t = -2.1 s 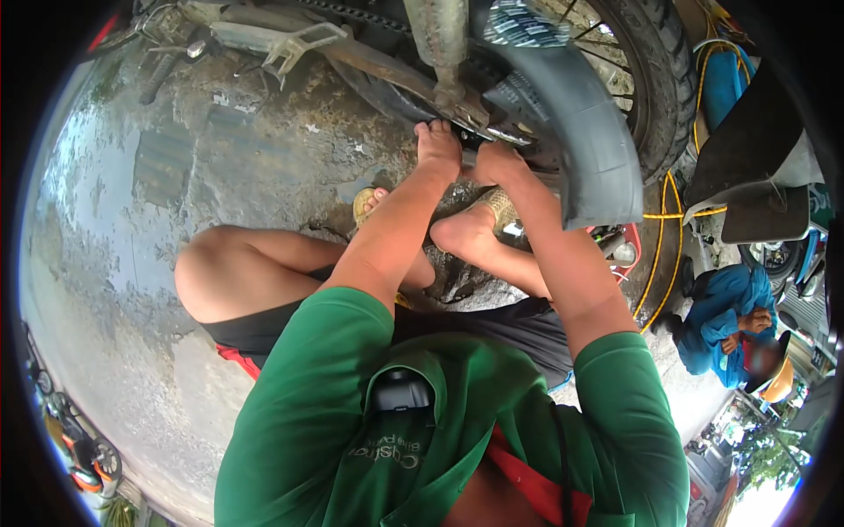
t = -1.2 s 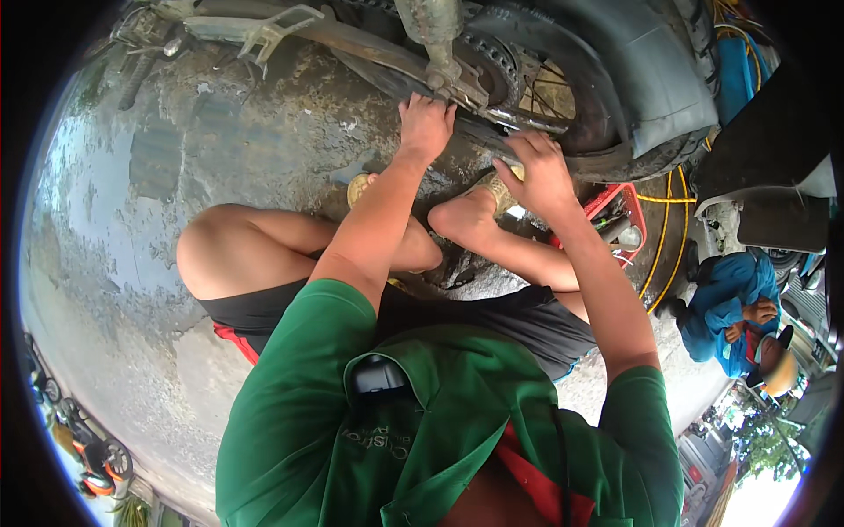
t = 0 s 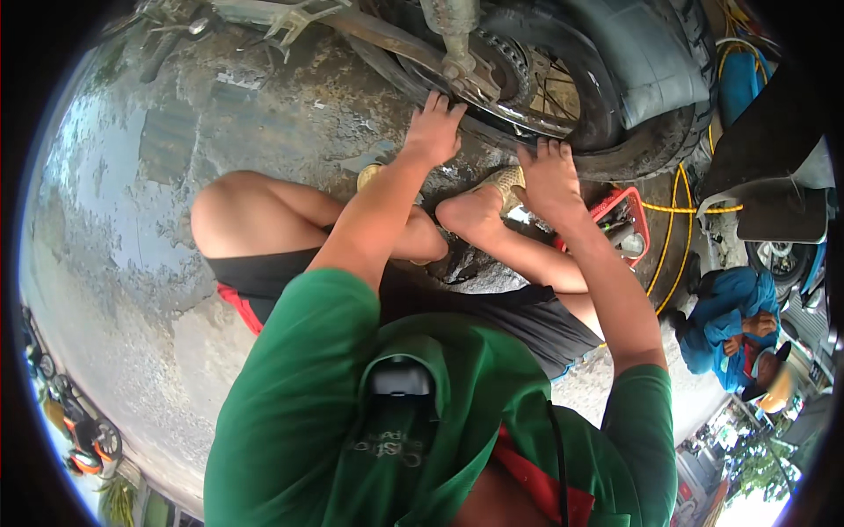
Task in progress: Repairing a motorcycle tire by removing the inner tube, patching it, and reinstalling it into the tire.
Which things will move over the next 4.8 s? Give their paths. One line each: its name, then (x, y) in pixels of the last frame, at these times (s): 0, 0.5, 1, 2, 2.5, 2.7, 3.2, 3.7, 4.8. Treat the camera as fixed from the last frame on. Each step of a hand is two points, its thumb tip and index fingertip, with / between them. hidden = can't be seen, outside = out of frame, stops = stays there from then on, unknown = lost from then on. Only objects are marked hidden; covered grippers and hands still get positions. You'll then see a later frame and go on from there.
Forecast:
black motorcycle rear tire: (547, 95) (542, 91) (542, 116) (510, 117) (509, 120) (515, 123) (520, 129) stops
left hand: (454, 129)/(455, 107) (472, 112)/(464, 109) (473, 107)/(463, 94) (434, 56)/(471, 57) (431, 78)/(460, 78) (430, 85)/(463, 81) (462, 78)/(486, 83) (481, 117)/(474, 106) (516, 100)/(510, 83)
right hand: (518, 179)/(529, 141) (464, 176)/(480, 150) (509, 120)/(492, 142) (490, 126)/(481, 137) (492, 133)/(484, 142) (497, 134)/(489, 145) (498, 133)/(488, 147) (495, 132)/(490, 146) (495, 129)/(490, 140)

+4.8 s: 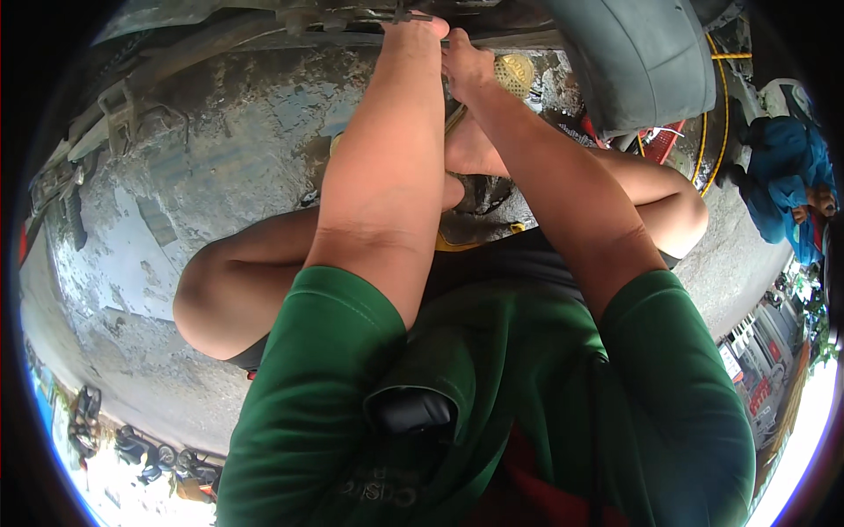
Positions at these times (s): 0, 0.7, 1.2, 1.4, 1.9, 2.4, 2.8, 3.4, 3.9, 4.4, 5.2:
black motorcycle rear tire: (488, 21) (495, 23) (491, 28) (492, 27) (490, 37) (484, 29) (485, 33) (485, 29) (475, 24) (474, 26) (470, 30)
left hand: outside outside outside outside outside outside outside outside outside (351, 4)/outside (336, 0)/outside
right hand: (452, 28)/(455, 42) (451, 39)/(456, 34) (449, 23)/(442, 35) (439, 37)/(443, 50) (441, 24)/(425, 31) (443, 31)/(438, 45) (454, 20)/(442, 30) (448, 29)/(444, 37) (443, 23)/(442, 41) (447, 27)/(443, 43) (434, 23)/(423, 38)

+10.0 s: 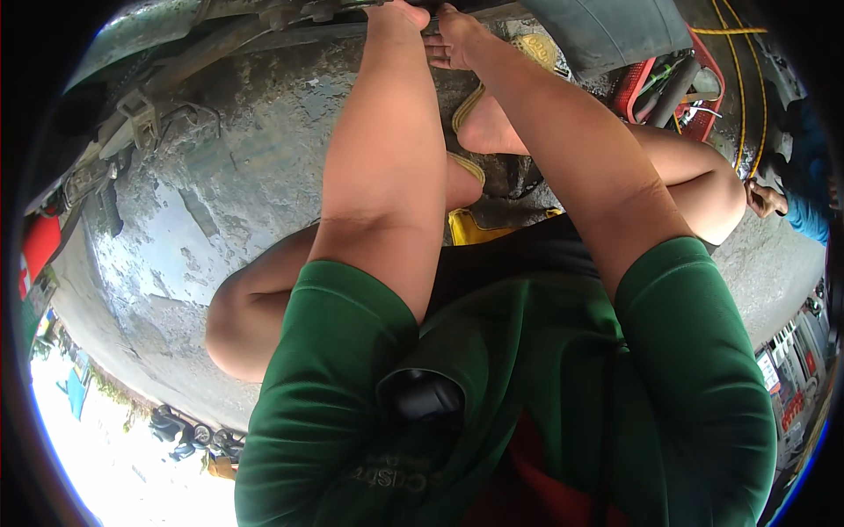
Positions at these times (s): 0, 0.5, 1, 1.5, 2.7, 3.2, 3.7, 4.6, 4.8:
black motorcycle rear tire: (481, 8) (487, 15) (492, 3) (492, 24) (501, 13) outside outside outside outside
left hand: outside (335, 6)/outside outside outside outside outside (382, 93)/(368, 100) outside (432, 5)/(425, 5)
right hand: (438, 8)/(427, 22) (445, 17)/(434, 34) (440, 0)/(426, 28) (439, 25)/(433, 43) (451, 6)/(434, 23) (467, 2)/(466, 22) (569, 92)/(561, 71) (781, 114)/(772, 102) (772, 112)/(766, 100)

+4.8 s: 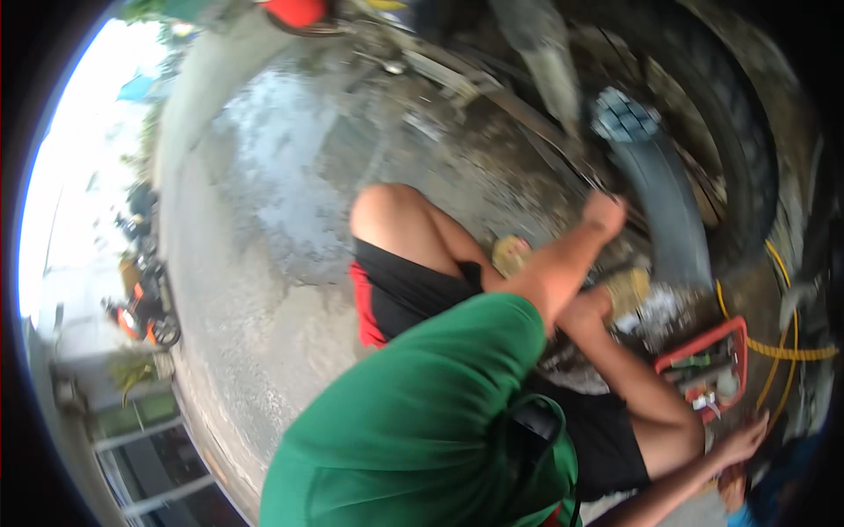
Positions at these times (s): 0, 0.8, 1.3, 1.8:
black motorcycle rear tire: (653, 152) (638, 145) (669, 173) (670, 168)
left hand: (614, 212)/(610, 209) (621, 195)/(621, 181) (615, 198)/(616, 187) (623, 201)/(622, 191)
right hand: (762, 418)/(764, 410) (760, 389)/(755, 382) stops

